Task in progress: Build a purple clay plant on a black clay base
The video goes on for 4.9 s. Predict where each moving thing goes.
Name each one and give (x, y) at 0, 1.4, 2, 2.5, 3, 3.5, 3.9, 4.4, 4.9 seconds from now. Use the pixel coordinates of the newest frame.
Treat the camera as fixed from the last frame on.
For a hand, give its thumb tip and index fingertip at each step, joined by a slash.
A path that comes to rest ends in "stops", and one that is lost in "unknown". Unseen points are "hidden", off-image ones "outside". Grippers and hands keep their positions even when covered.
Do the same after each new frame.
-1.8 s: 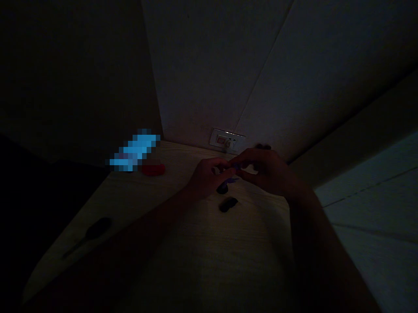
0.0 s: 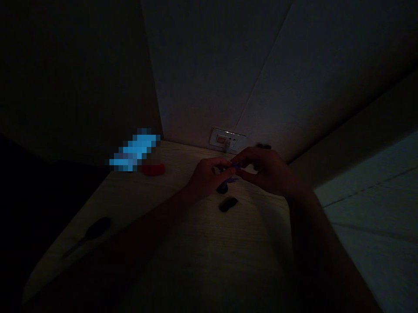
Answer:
purple clay plant with black base: (229, 179) (229, 179) (229, 179) (229, 179) (229, 178) (229, 175) (231, 189) (228, 223) (227, 217)
left hand: (236, 169)/(234, 170) (235, 169)/(233, 170) (235, 169)/(233, 170) (234, 169)/(233, 169) (233, 169)/(232, 169) (207, 157)/(213, 162) (205, 162)/(209, 164) stops
right hand: (235, 172)/(232, 166) (235, 171)/(232, 166) (235, 171)/(232, 166) (236, 171)/(232, 164) (237, 172)/(233, 157) (234, 171)/(231, 157) (239, 177)/(236, 165) (235, 208)/(233, 195) (230, 201)/(230, 189)

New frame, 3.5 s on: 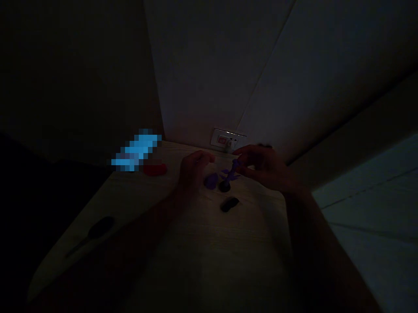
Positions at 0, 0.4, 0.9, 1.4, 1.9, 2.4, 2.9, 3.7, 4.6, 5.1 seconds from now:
purple clay plant with black base: (231, 176) (232, 189) (229, 223) (228, 217) (226, 215) stops
purple clay lump: (211, 181) (211, 181) (211, 181) (211, 181) (211, 181) (211, 181) (211, 178) (214, 167) (214, 170) (214, 166)
left hand: (209, 157)/(214, 162) (207, 162)/(210, 165) (209, 163)/(212, 165) (210, 163)/(212, 165) (211, 163)/(213, 165) (211, 164)/(213, 165) (214, 185)/(216, 173) (214, 173)/(219, 161) (218, 171)/(220, 169) (219, 168)/(219, 165)
right hand: (235, 171)/(233, 157) (240, 177)/(238, 165) (237, 208)/(235, 195) (232, 201)/(231, 189) (231, 200)/(230, 189) (233, 196)/(231, 188) (248, 174)/(243, 179) (219, 168)/(219, 166) (220, 173)/(220, 172) (219, 168)/(219, 168)

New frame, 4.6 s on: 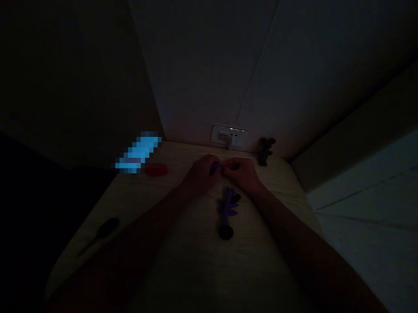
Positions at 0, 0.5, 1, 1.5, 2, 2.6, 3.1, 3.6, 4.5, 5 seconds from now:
purple clay lump: (215, 168) (215, 163) (215, 167) (214, 168) (214, 167) (213, 168) (210, 163) (207, 160) hidden hidden
left hand: (219, 168)/(221, 166) (220, 165)/(220, 162) (221, 168)/(222, 166) (217, 169)/(219, 168) (219, 169)/(219, 164) (216, 168)/(219, 167) (214, 168)/(214, 163) (213, 162)/(212, 154) (227, 161)/(227, 165) (227, 159)/(226, 164)
right hand: (222, 170)/(222, 169) (220, 165)/(220, 165) (221, 167)/(221, 168) (223, 171)/(221, 170) (220, 166)/(220, 164) (224, 171)/(222, 169) (225, 160)/(228, 162) stops

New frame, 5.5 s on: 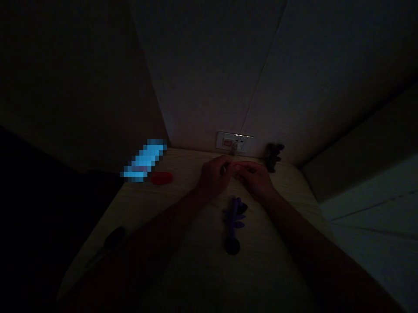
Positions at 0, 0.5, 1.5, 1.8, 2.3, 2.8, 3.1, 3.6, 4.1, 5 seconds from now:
left hand: (232, 166)/(234, 169) (238, 168)/(240, 166) (238, 166)/(238, 167) (237, 167)/(240, 165) (238, 171)/(240, 167) (243, 177)/(234, 173) (238, 166)/(243, 165) (235, 167)/(240, 162) (236, 165)/(239, 166) (234, 167)/(240, 159)
right hand: (233, 167)/(234, 166) (239, 160)/(237, 176) (242, 158)/(237, 168) (243, 159)/(238, 169) (243, 159)/(238, 166) (244, 158)/(237, 166) (243, 158)/(238, 167) (242, 159)/(235, 165) (241, 160)/(236, 167) (234, 166)/(232, 168)

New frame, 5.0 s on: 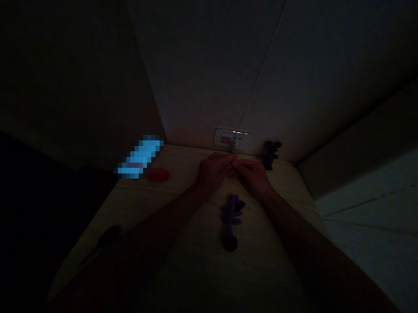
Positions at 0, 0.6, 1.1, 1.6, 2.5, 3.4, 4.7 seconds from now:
tiny pinch of purple clay: (233, 163) (234, 162) (232, 164) (229, 169) (228, 170) (234, 165) (235, 163)
left hand: (232, 164)/(238, 156) (229, 162)/(233, 157) (228, 162)/(232, 160) (205, 146)/(199, 150) (188, 142)/(184, 145) (233, 164)/(235, 162) (232, 166)/(235, 158)
right hand: (232, 163)/(230, 165) (235, 159)/(231, 165) (230, 163)/(229, 164) (227, 166)/(233, 169) (227, 165)/(232, 170) (231, 161)/(232, 165) (233, 163)/(235, 159)

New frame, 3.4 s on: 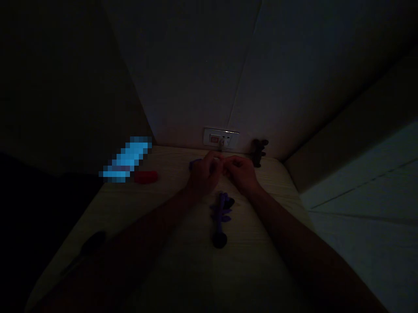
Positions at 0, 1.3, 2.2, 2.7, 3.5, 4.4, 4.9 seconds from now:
left hand: (222, 162)/(224, 161) (222, 165)/(224, 156) (228, 167)/(223, 167) (224, 166)/(230, 164) (224, 163)/(230, 164) (227, 164)/(230, 166) (230, 170)/(227, 166)
right hand: (220, 160)/(222, 164) (222, 162)/(224, 158) (229, 152)/(227, 165) stops

